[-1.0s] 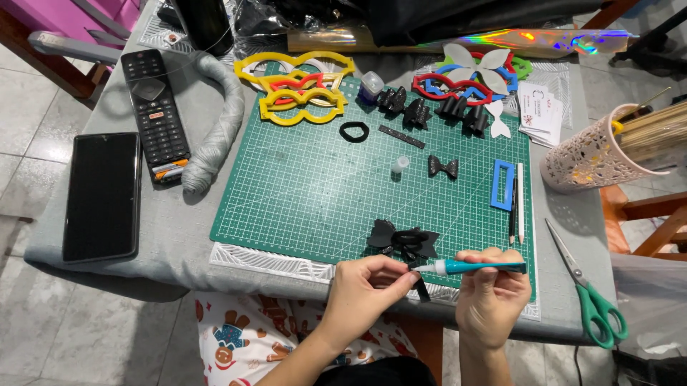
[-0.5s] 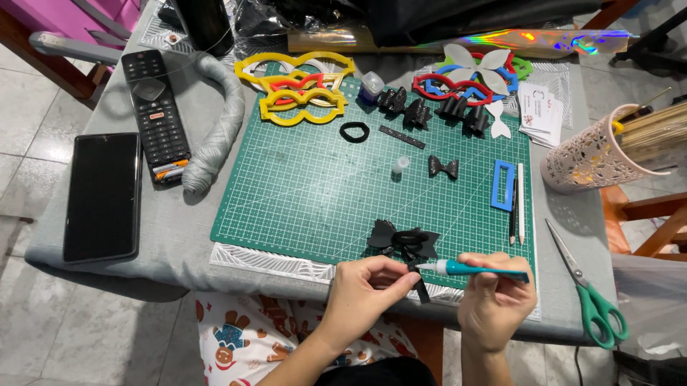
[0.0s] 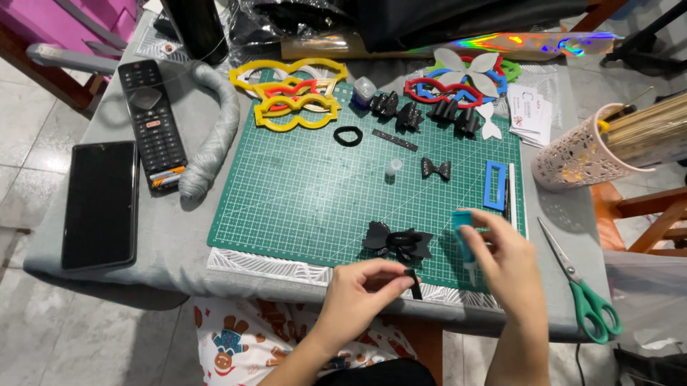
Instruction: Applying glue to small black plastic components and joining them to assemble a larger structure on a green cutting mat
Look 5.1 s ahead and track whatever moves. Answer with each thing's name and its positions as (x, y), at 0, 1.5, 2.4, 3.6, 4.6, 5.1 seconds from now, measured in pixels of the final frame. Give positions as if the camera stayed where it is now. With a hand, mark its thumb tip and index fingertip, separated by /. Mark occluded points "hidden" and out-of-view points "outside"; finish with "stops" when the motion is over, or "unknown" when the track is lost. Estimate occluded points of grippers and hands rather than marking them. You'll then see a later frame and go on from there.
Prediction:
teal glue tube: (465, 240) (480, 239) stops
black bow with hair elastic: (397, 242) (424, 247) (409, 261) (414, 257) (418, 253) (409, 253)
narrow black strip: (414, 284) (464, 234) (475, 229) hidden hidden hidden
left hand: (410, 281)/(410, 274) (415, 258)/(415, 239) (405, 278)/(416, 257) (414, 272)/(419, 256) (412, 257)/(419, 246) (408, 257)/(408, 246)
right hand: (466, 232)/(468, 217) (453, 270)/(469, 229) (481, 242)/(482, 234) (422, 265)/(442, 260) (423, 256)/(439, 251) (420, 259)/(443, 252)

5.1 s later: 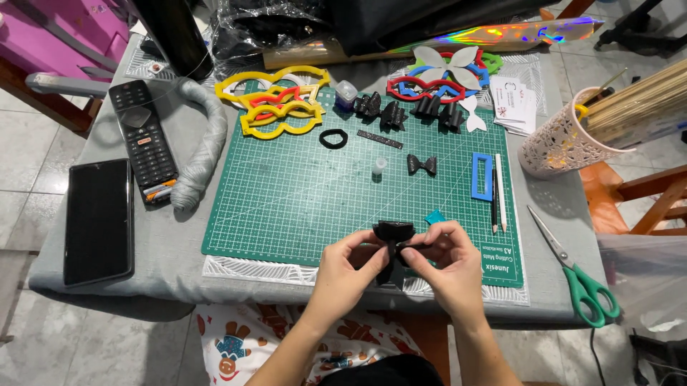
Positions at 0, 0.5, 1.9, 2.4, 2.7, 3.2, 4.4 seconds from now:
black bow with hair elastic: (393, 247) (400, 255) (419, 274) (413, 266) (415, 261) (412, 256) (428, 239)
narrow black strip: hidden (385, 274) (394, 255) hidden hidden hidden hidden
left hand: (392, 251)/(393, 240) (398, 261)/(404, 245) (403, 271)/(402, 263) (407, 268)/(395, 251) (406, 264)/(399, 257) (400, 258)/(397, 256) (421, 276)/(417, 245)
right hand: (406, 253)/(427, 244) (408, 255)/(414, 247) (408, 273)/(405, 260) (415, 269)/(404, 258) (418, 264)/(406, 250) (412, 260)/(424, 228) (427, 250)/(459, 248)

